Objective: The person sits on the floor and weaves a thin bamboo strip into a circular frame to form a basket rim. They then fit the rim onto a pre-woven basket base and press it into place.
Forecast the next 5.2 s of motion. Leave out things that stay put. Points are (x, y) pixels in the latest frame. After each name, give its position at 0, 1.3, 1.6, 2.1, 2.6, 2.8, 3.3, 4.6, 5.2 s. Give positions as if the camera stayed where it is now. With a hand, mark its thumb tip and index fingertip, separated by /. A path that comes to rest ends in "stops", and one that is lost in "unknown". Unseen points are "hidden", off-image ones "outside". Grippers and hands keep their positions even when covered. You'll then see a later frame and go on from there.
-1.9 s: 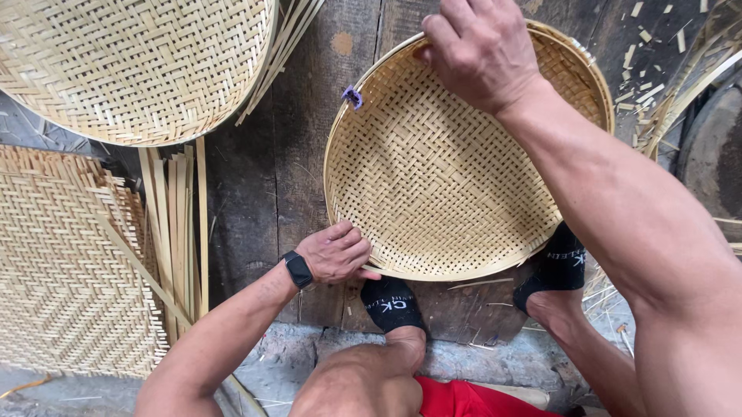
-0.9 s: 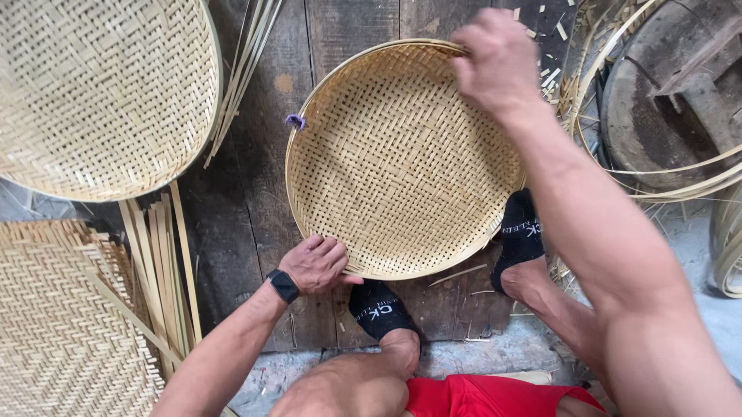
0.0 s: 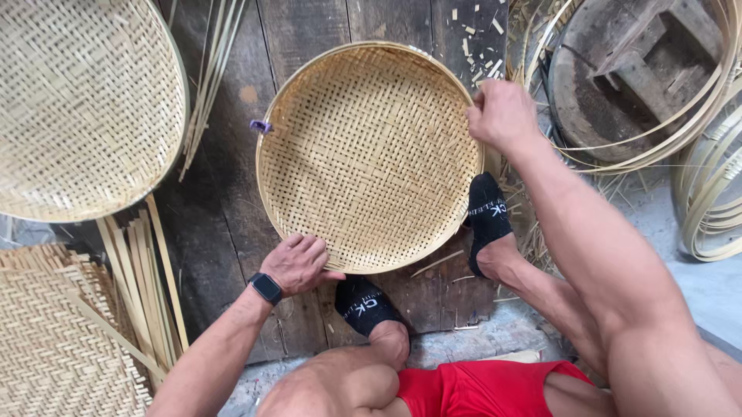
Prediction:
round woven bamboo basket with fitted rim: (370, 158) (368, 144) (369, 148) (376, 146) (388, 139) (391, 136) (385, 139) (382, 147) (384, 151)
left hand: (341, 276)/(315, 261) (369, 263)/(350, 259) (370, 262)/(350, 260) (364, 266)/(348, 257) (362, 264)/(343, 251) (367, 265)/(347, 253) (353, 264)/(344, 250) (339, 255)/(328, 246) (339, 248)/(332, 243)
right hand: (468, 111)/(475, 107) (409, 253)/(405, 247) (407, 250)/(408, 242) (418, 248)/(420, 245) (298, 170)/(261, 146) (262, 146)/(261, 145) (348, 275)/(351, 252) (372, 258)/(371, 253) (370, 257)/(379, 239)

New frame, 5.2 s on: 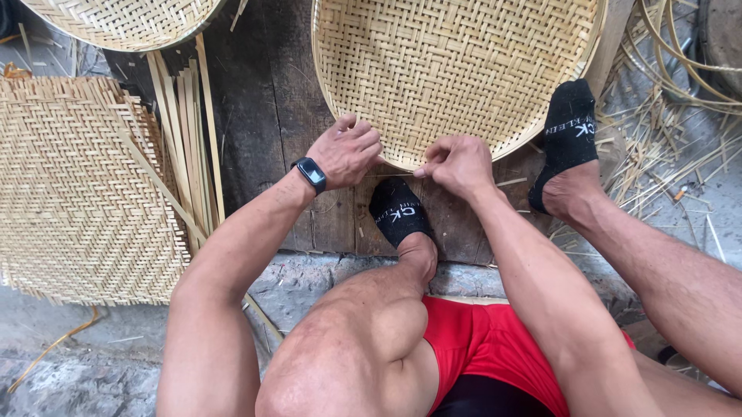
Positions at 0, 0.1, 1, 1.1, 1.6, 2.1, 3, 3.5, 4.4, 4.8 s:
round woven bamboo basket with fitted rim: (458, 46) (457, 42) (462, 47) (460, 45) (452, 50) (452, 56) (439, 34) (436, 38) (423, 16) (418, 17)
left hand: (384, 154)/(377, 147) (384, 155)/(376, 144) (393, 168)/(380, 154) (392, 166)/(381, 152) (389, 158)/(380, 152) (387, 160)/(379, 154) (327, 96)/(318, 99) (375, 134)/(379, 144) (362, 121)/(350, 124) (418, 156)/(421, 143)
right hand: (415, 171)/(428, 155) (413, 171)/(431, 151) (400, 174)/(408, 172) (398, 172)/(407, 170) (415, 171)/(413, 165) (411, 171)/(415, 158) (432, 139)/(436, 131) (429, 160)/(444, 151) (478, 114)/(473, 129) (424, 136)/(422, 150)

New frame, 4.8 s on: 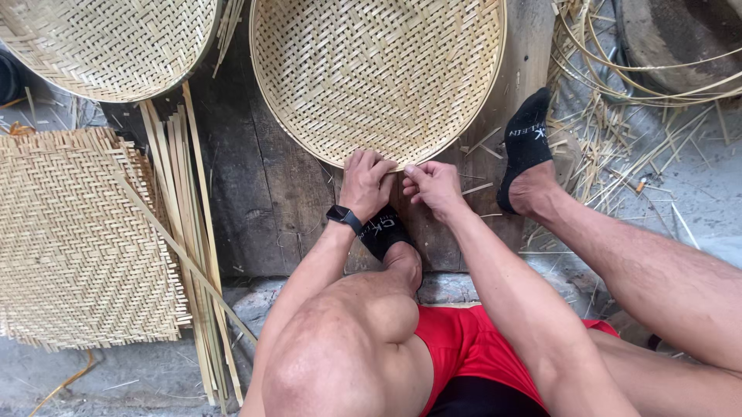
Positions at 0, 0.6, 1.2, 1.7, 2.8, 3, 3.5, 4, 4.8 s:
round woven bamboo basket with fitted rim: (378, 52) (380, 54) (386, 46) (388, 50) (395, 83) (398, 84) (397, 90) (429, 91) (372, 48)
small purple clip: (273, 67) (273, 67) (273, 67) (273, 67) (273, 67) (273, 67) (273, 67) outside (589, 61)
short bamboo sliver: (401, 168) (420, 166) (422, 179) (365, 242) (483, 31) (469, 23) (472, 122) stops
left hand: (395, 174)/(395, 162) (398, 170)/(398, 164) (402, 165)/(412, 153) (411, 159)/(431, 139) (315, 117)/(293, 136) (313, 117)/(297, 134) (307, 101)/(287, 111) (342, 96)/(312, 44) (429, 172)/(419, 144)
right hand: (395, 154)/(396, 167) (418, 163)/(421, 167) (417, 165)/(415, 179) (466, 163)/(464, 174) (492, 64)/(517, 80) (493, 64)/(511, 87) (490, 73)/(502, 75) outside (564, 61)/(563, 47)

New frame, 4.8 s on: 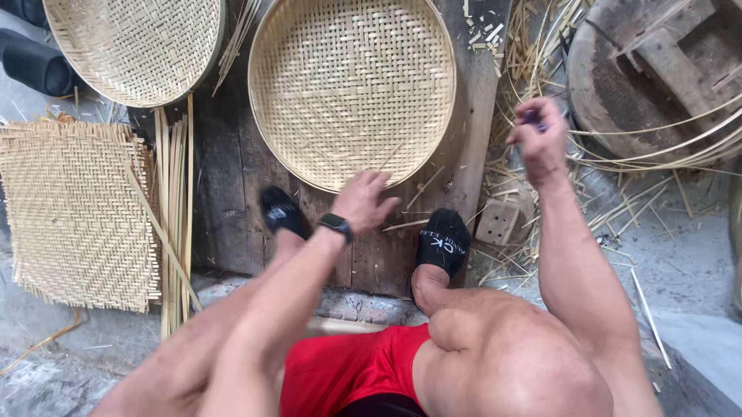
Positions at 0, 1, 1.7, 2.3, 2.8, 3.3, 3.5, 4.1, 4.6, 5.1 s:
round woven bamboo basket with fitted rim: (352, 87) (376, 98) (386, 98) (393, 98) (388, 96) (357, 106) (361, 105) (386, 110) (376, 121) (377, 119)
small purple clip: (532, 119) hidden (486, 158) hidden hidden hidden hidden hidden hidden hidden
left hand: (394, 201)/(389, 174) (406, 205)/(395, 203) (303, 143)/(306, 144) (330, 166)/(331, 172) (382, 208)/(372, 200) (382, 188)/(374, 169) (289, 139)/(252, 138) (313, 145)/(300, 154) (306, 151)/(288, 149) (301, 132)/(276, 126)
right hand: (512, 116)/(511, 104) (425, 183)/(440, 168) (454, 147)/(466, 154) (461, 149)/(469, 158) (398, 209)/(407, 200) (433, 186)/(443, 156) (447, 143)/(471, 133) (474, 111)/(497, 112) (465, 107)/(487, 113) (464, 126)/(489, 126)

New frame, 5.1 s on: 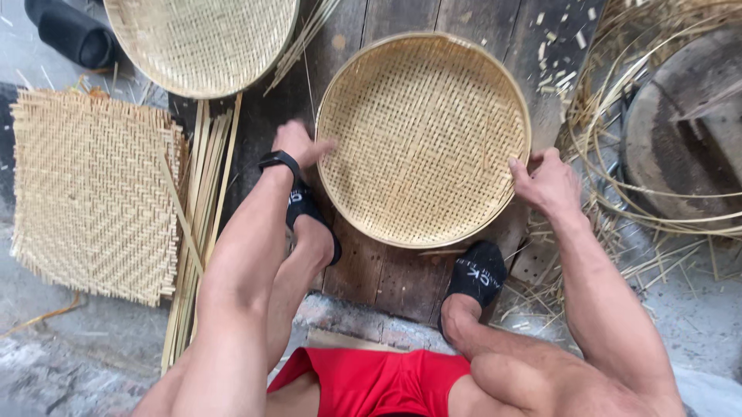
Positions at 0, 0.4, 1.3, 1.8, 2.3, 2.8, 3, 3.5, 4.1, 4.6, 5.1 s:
round woven bamboo basket with fitted rim: (423, 140) (430, 137) (441, 137) (440, 142) (433, 146) (455, 115) (452, 117) (444, 85) outside outside outside
round woven bamboo basket base: (202, 32) (202, 32) (202, 32) (202, 32) (202, 32) (202, 32) (202, 32) (202, 32) outside outside (423, 128)
small purple clip: hidden hidden hidden hidden (540, 137) hidden hidden hidden (539, 218) (729, 218) hidden
left hand: (344, 142)/(317, 132) (332, 126)/(338, 128) (340, 119)/(347, 120) (334, 161)/(331, 154) (368, 103)/(352, 55) (398, 81)/(389, 80) (399, 85)/(390, 83) (328, 66)/(331, 83) (287, 69)/(254, 33) (198, 57)/(200, 51) (346, 228)/(369, 211)
right hand: (510, 161)/(532, 163) (512, 185)/(520, 181) (515, 189)/(523, 192) (517, 185)/(528, 181) (521, 126)/(531, 118) (417, 50)/(459, 42) (417, 54)/(460, 50) (610, 145)/(602, 157) (515, 205)/(524, 214) (724, 191)/outside outside

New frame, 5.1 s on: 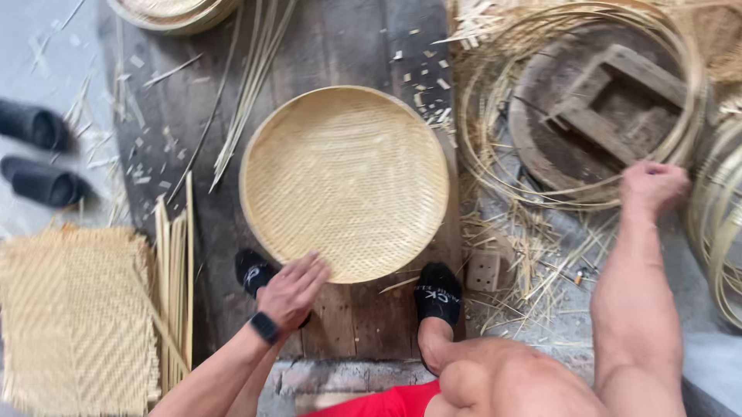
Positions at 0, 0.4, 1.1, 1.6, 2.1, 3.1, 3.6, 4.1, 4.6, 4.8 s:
round woven bamboo basket base: (344, 183) (365, 187) (364, 188) (364, 188) (364, 188) (375, 192) (375, 194) (371, 193) (371, 183) (359, 181)
small purple clip: hidden hidden (487, 171) (492, 186) (496, 202) (473, 188) (432, 125) (321, 104) (298, 104) (298, 104)
thin bamboo hoop: (580, 104) (590, 111) (387, 222) (359, 170) (379, 214) (376, 198) (377, 200) (369, 197) (369, 190) (359, 185)
left hand: (310, 287)/(326, 265) (319, 279)/(333, 263) (299, 179)/(282, 153) (236, 134)/(238, 127) (301, 151)/(300, 147) (314, 132)/(311, 120) (318, 127)/(314, 116) (320, 130)/(318, 126) (313, 126)/(299, 112) (332, 225)/(320, 198)
right hand: (653, 156)/(654, 159) (683, 166)/(683, 170) (472, 158)/(478, 158) (530, 222)/(533, 232) (478, 192)/(484, 173) (466, 179)/(467, 171) (434, 132)/(444, 119) (341, 107)/(324, 91) (371, 166)/(361, 146) (412, 281)/(404, 254)

